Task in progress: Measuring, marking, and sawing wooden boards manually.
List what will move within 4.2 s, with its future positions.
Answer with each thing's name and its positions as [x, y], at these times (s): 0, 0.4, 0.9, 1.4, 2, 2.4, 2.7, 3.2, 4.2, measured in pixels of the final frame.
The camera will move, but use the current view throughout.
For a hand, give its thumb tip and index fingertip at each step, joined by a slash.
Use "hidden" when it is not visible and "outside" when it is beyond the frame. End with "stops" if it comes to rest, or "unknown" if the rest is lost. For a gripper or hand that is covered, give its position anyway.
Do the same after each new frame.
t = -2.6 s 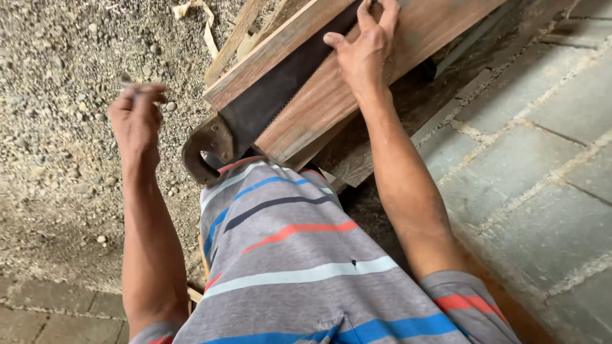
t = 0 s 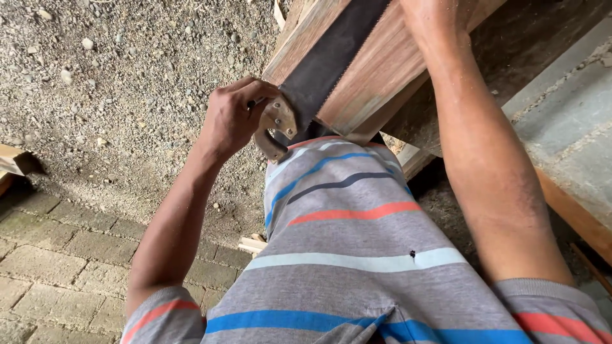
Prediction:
hand saw with wooden handle: [320, 69] [323, 66] [328, 67] [336, 53] [336, 54] [371, 81] [544, 94] [500, 88] [486, 70]
reddish-brown wooden board: [368, 62] [368, 62] [368, 62] [368, 62] [368, 62] [368, 62] [368, 62] [368, 62] outside
ballpoint pen: [251, 103] [261, 97] outside [303, 66] [262, 125] [249, 135] [275, 94] [317, 30] [354, 45]
left hand: [272, 99]/[278, 98] [280, 92]/[285, 88] [363, 3]/[354, 3] outside [286, 129]/[274, 135] [288, 153]/[277, 140] [436, 153]/[425, 138] [344, 59]/[320, 52] [383, 35]/[360, 67]

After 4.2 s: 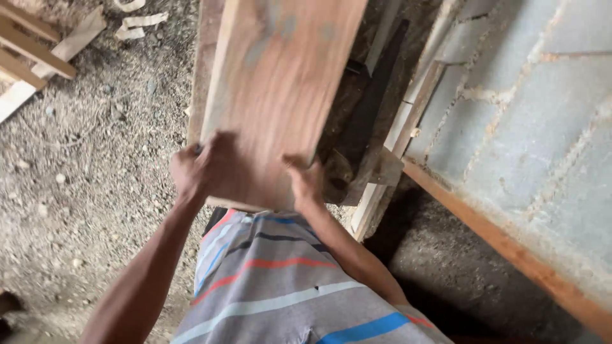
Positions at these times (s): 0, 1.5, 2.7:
reddish-brown wooden board: [275, 96] [204, 101] [204, 101]
pale wooden board: hidden [256, 112] [214, 148]
ballpoint pen: [196, 148] [212, 218] [169, 209]
left hand: [216, 137]/[212, 161] [217, 216]/[218, 224] [184, 198]/[181, 218]

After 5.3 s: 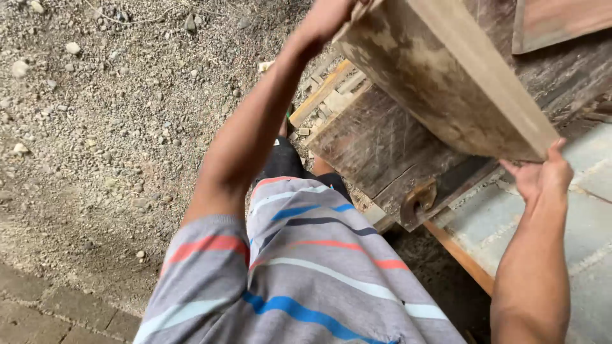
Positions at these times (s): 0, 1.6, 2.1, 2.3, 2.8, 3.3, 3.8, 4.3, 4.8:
pale wooden board: [449, 81] [371, 132] stops
metal try square: hidden hidden [473, 149] [461, 150] [315, 94] [331, 100] stops
ballpoint pen: hidden [358, 114] [373, 167] [378, 187] [318, 160] [367, 176] [441, 122] [405, 120] [327, 92]
left hand: outside [368, 103]/[366, 107] [430, 182]/[430, 173] [412, 189]/[410, 186] [333, 154]/[332, 156] [318, 155]/[312, 151] [305, 144]/[305, 143] [304, 140]/[305, 144] [309, 143]/[310, 147]

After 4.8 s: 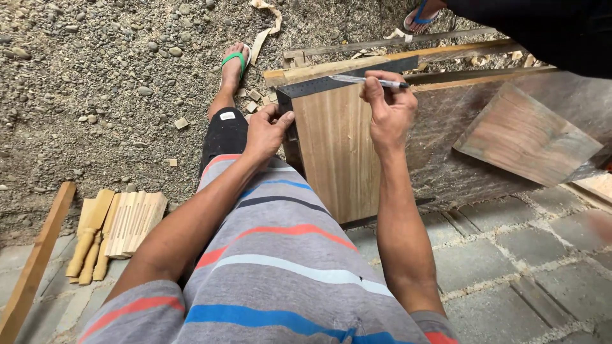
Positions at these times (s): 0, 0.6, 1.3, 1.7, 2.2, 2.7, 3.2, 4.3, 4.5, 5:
pale wooden board: [337, 139] [337, 139] [337, 139] [337, 139] [337, 139] [337, 139] [337, 139] [309, 114] [340, 125] [351, 166]
metal try square: [330, 82] [313, 85] [324, 84] [337, 80] [364, 74] [339, 81] [401, 167] [354, 158] [395, 182] [375, 231]
ballpoint pen: [371, 81] [310, 66] [344, 76] [452, 54] [317, 78] [355, 151] [382, 205] [315, 199] [346, 202] [336, 227]
left hand: [288, 113]/[287, 117] [290, 114]/[285, 121] [291, 114]/[286, 122] [292, 113]/[289, 120] [293, 113]/[286, 122] [298, 113]/[297, 117] [359, 210]/[365, 192] [297, 26]/[283, 27] [312, 58]/[289, 45] [335, 234]/[342, 221]
right hand: [368, 77]/[367, 74] [306, 68]/[305, 63] [344, 76]/[342, 78] [443, 50]/[442, 50] [314, 79]/[315, 76] unknown

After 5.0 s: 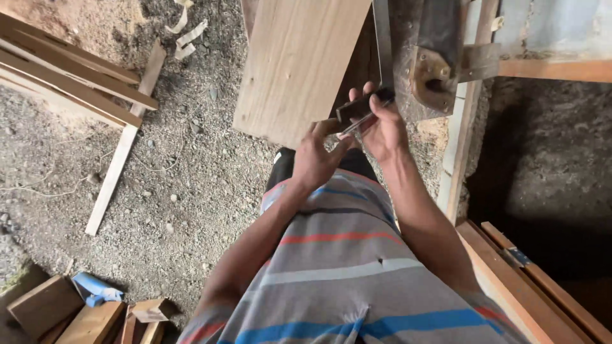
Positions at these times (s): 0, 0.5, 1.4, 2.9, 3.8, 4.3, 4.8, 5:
metal try square: [384, 62] [363, 96] [328, 146] [313, 135] stops
ballpoint pen: [356, 125] [337, 157] [270, 145] [257, 135] [265, 132] stops
left hand: [348, 139]/[338, 125] [329, 160]/[326, 162] [270, 128]/[272, 121] [263, 124]/[259, 111] [269, 122]/[272, 113] stops
right hand: [371, 96]/[375, 85] [351, 131]/[355, 131] [352, 152]/[355, 165] [330, 151]/[330, 138] stops

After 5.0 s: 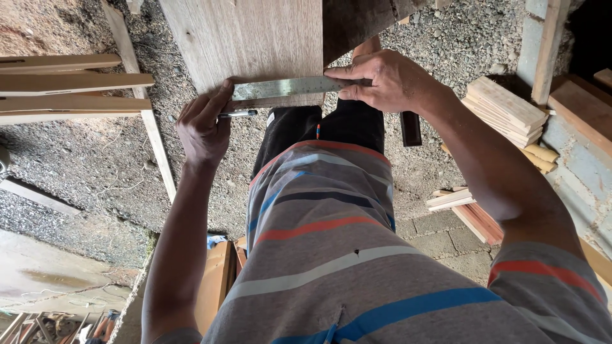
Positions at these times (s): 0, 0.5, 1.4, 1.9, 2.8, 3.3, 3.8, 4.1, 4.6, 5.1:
metal try square: [304, 85] [298, 85] [288, 92] [291, 92] [304, 81] outside outside outside outside outside
ballpoint pen: [233, 114] [156, 118] [211, 145] [208, 140] [165, 131] [154, 6] outside outside outside outside
left hand: [232, 96]/[229, 81] [179, 118]/[192, 119] [220, 124]/[213, 114] [214, 119]/[213, 110] [158, 104]/[172, 99] outside outside outside outside outside
right hand: [343, 98]/[329, 74] [337, 98]/[320, 70] [323, 100]/[317, 78] [321, 99]/[316, 79] [334, 95]/[327, 70] outside outside outside outside outside

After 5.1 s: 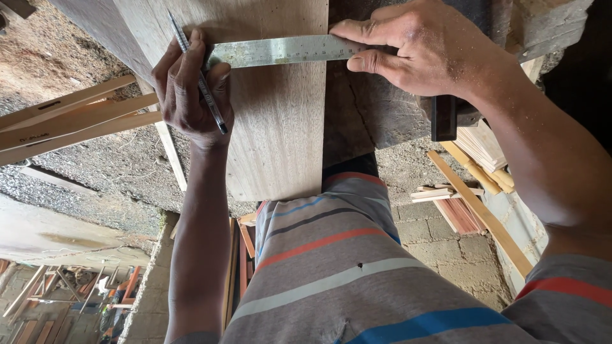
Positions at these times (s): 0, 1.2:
metal try square: [306, 49] [293, 48]
ballpoint pen: [198, 75] [166, 131]
left hand: [222, 67]/[203, 46] [169, 122]/[158, 96]

